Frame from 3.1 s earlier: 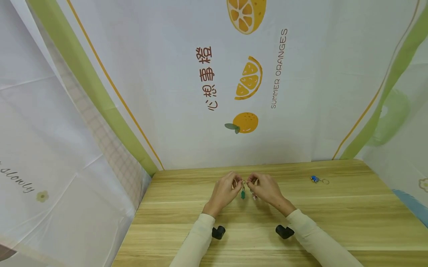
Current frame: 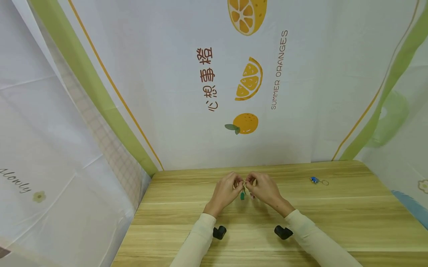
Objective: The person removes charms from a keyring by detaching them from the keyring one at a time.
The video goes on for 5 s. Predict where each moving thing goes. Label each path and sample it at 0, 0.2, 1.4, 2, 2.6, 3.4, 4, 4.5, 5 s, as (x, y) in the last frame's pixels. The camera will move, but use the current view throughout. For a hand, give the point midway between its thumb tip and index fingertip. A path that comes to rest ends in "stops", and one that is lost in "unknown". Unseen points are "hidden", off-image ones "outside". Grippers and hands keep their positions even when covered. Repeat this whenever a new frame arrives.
pink, white and pale blue charm: (253, 196) (253, 196) (254, 196) (254, 196) (254, 196) (255, 196) (257, 193) (259, 190) (265, 187)
right hand: (244, 184) (245, 184) (244, 185) (244, 184) (245, 184) (247, 185) (251, 182) (254, 180) (260, 178)

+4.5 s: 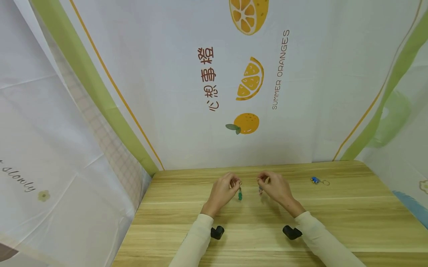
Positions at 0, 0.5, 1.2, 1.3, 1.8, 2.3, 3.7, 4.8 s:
pink, white and pale blue charm: (260, 190) (266, 188) (278, 185) (279, 185) (288, 184) (294, 184) (313, 183) (321, 187)
right hand: (255, 180) (261, 178) (274, 176) (276, 176) (285, 176) (292, 175) (314, 174) (324, 180)

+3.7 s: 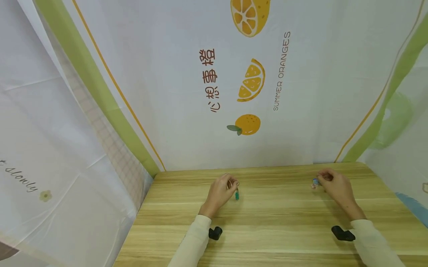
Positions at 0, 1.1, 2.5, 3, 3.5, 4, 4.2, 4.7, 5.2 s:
pink, white and pale blue charm: (315, 184) (323, 188) stops
right hand: (316, 175) (326, 182) (332, 185) (336, 187) (333, 186) (312, 183) (299, 180) (274, 178) (257, 181)

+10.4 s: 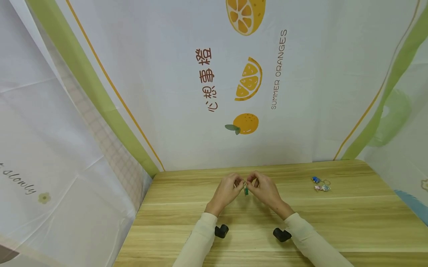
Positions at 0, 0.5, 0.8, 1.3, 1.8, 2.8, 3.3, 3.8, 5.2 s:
keyring with green charm: (246, 190) (247, 191) (248, 192) (249, 193) (249, 194) (249, 195) (250, 198) (250, 195) (249, 194)

